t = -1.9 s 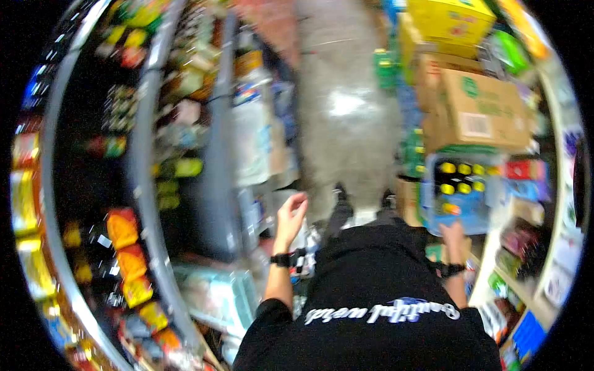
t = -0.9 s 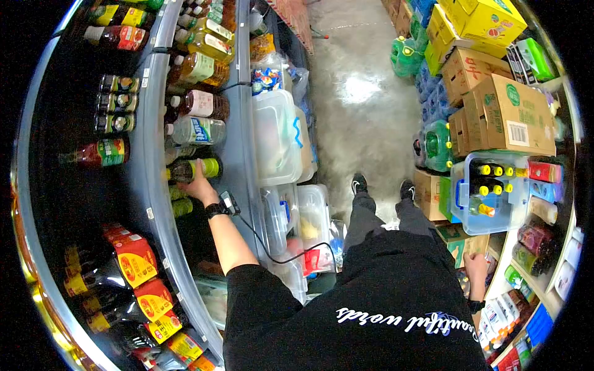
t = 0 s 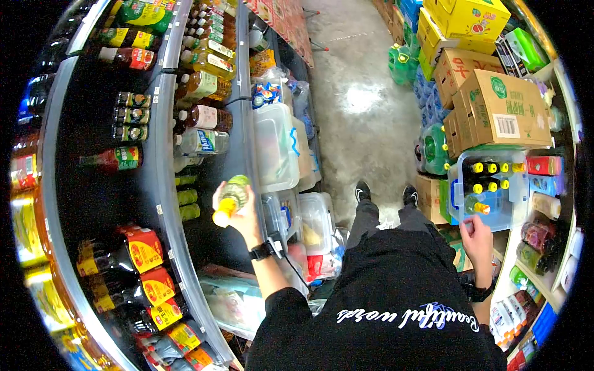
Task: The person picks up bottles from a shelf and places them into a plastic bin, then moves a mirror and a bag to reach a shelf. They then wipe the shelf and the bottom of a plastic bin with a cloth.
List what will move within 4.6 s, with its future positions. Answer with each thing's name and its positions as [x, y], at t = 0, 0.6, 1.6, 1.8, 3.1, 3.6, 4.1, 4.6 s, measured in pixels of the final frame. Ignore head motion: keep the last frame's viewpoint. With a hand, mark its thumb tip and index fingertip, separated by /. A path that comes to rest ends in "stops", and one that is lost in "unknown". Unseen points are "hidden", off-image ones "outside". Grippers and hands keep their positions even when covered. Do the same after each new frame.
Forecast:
green-label bottle with yellow-orange cap: [232, 198] [475, 249] [528, 231] [516, 213] [490, 203] stops
left hand: [251, 189]/[223, 185] [456, 234]/[471, 212] [450, 209]/[456, 199] [435, 210]/[440, 199] [391, 206]/[390, 196] [218, 214]/[215, 217] [211, 218]/[193, 215] [188, 209]/[180, 219]
right hand: [462, 227]/[467, 223] [461, 262]/[481, 230] [525, 228]/[528, 227] [512, 211]/[514, 209] [484, 210]/[489, 200] [497, 236]/[500, 242] [478, 270]/[481, 278] [470, 263]/[471, 272]

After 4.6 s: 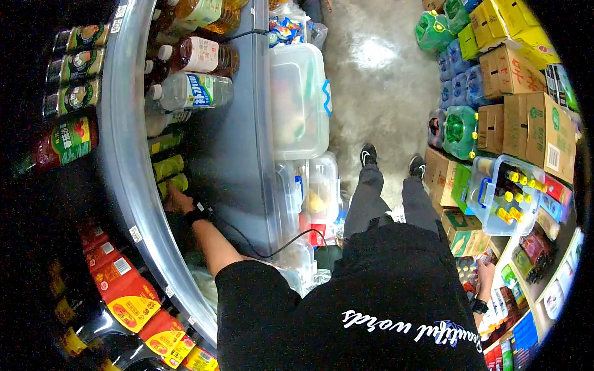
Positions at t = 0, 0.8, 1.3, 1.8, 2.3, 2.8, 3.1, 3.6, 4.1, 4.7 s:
green-label bottle with yellow-orange cap: [173, 186] [188, 202] [303, 236] [524, 271] [531, 295] [548, 262] [538, 236] [526, 219] [523, 212] [522, 211]
left hand: [171, 180]/[162, 191] [194, 188]/[173, 199] [304, 211]/[269, 210] [500, 244]/[514, 233] [513, 283]/[530, 271] [503, 233]/[513, 220] [494, 229]/[500, 217] [486, 225]/[489, 215] [471, 217]/[474, 205] [272, 190]/[259, 185]
right hand: [480, 260]/[478, 268] [484, 250]/[483, 253] [488, 258]/[492, 249] [501, 299]/[522, 279] [526, 295]/[532, 292] [548, 261]/[547, 262] [539, 233]/[537, 234] [525, 218]/[524, 216] [522, 210]/[521, 211] [512, 233]/[513, 237]

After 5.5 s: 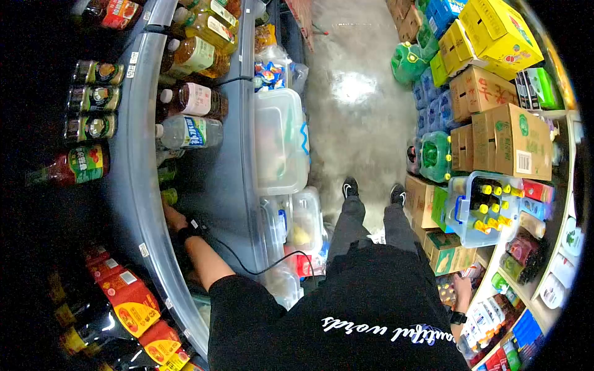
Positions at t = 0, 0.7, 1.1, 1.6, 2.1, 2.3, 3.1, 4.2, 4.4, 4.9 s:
green-label bottle with yellow-orange cap: [168, 197] [171, 199] [182, 214] [242, 251] [476, 264] [507, 271] [539, 277] [516, 211] [514, 210] [510, 209]
left hand: [165, 204]/[152, 205] [159, 195]/[149, 202] [181, 204]/[167, 215] [261, 232]/[233, 234] [456, 245]/[468, 224] [483, 254]/[500, 236] [481, 237]/[490, 222] unknown
right hand: [455, 275]/[455, 284] [454, 275]/[453, 283] [458, 268]/[455, 275] [469, 255]/[472, 248] [465, 281]/[485, 251] [493, 282]/[512, 269] [538, 274]/[536, 278] [516, 207]/[515, 206] [513, 206]/[513, 206] [508, 208]/[510, 207]

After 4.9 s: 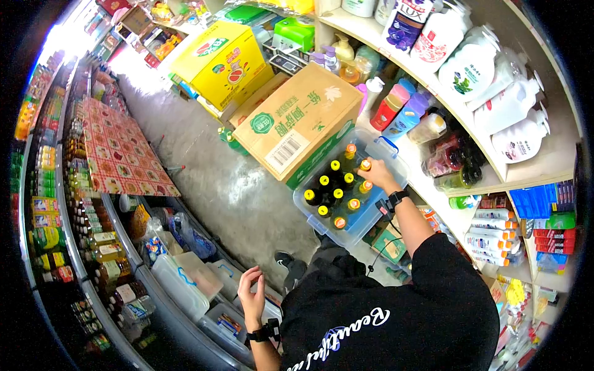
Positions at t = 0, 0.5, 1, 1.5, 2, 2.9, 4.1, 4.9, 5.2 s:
clear bottle with green-yellow cap: [148, 337] [148, 337] [148, 337] [148, 337] [149, 335] [173, 343] [377, 283] [404, 166] [397, 161]
left hand: [261, 276]/[260, 274] [224, 296]/[219, 292] [166, 341]/[164, 346] [160, 341]/[150, 341] [152, 340]/[146, 345] [185, 332]/[173, 340] [369, 276]/[363, 247] [251, 297]/[235, 285] [246, 324]/[236, 317]
right hand: [358, 172]/[365, 165] [388, 176]/[389, 168] [407, 211]/[413, 209] [393, 262]/[400, 262] [381, 271]/[388, 271] [325, 265]/[326, 261] [372, 289]/[377, 278] [394, 164]/[406, 169] [388, 163]/[397, 165]

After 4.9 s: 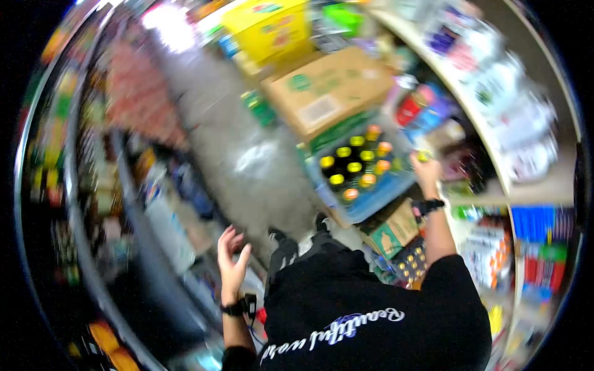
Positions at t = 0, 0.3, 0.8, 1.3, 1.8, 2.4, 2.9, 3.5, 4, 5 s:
clear bottle with green-yellow cap: [420, 158] [412, 156] [400, 158] [398, 161] [390, 165] [390, 165] hidden hidden hidden hidden
left hand: [248, 247]/[235, 231] [234, 279]/[224, 270] [195, 349]/[191, 344] [222, 329]/[218, 326] [225, 299]/[224, 296] [196, 249]/[197, 244] [191, 179]/[191, 181] [163, 153]/[159, 154] [156, 150]/[155, 150] [134, 286]/[132, 284]
right hand: [412, 152]/[421, 161] [404, 154]/[412, 159] [390, 155]/[400, 162] [388, 164]/[395, 167] [388, 196]/[401, 200] [226, 213]/[232, 204] [201, 142]/[204, 139] [222, 137]/[224, 137] [201, 143]/[203, 143] [192, 155]/[192, 153]

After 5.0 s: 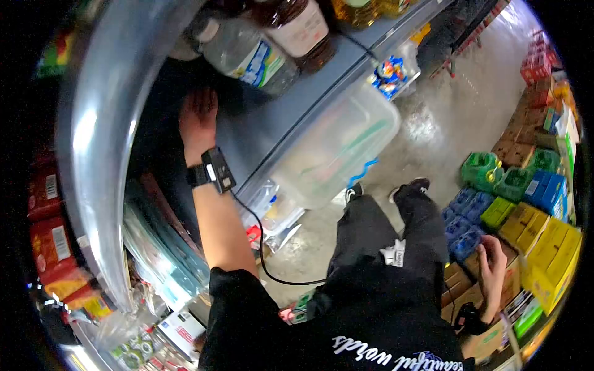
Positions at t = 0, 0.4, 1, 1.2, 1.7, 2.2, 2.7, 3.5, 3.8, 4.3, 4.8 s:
white tub with plastic bag on top: hidden hidden [176, 47] [173, 46] [176, 46] [170, 46] [168, 53] [189, 164] [195, 178] [177, 207] [183, 214]
left hand: [199, 103]/[200, 92] [224, 64]/[217, 52] [199, 54]/[206, 47] [198, 44]/[208, 41] [219, 63]/[215, 51] [196, 56]/[212, 48] [182, 58]/[197, 53] [176, 182]/[183, 181] [185, 198]/[188, 200] [186, 196]/[193, 192] [188, 198]/[196, 186]
right hand: [482, 246]/[483, 240] [454, 278]/[456, 273] [445, 289]/[451, 281] [453, 293]/[458, 286] [457, 300]/[463, 292] [455, 297]/[459, 290] [465, 300]/[470, 292] [424, 266]/[427, 255] [308, 226]/[306, 216] [176, 202]/[166, 185] [158, 204]/[165, 189]

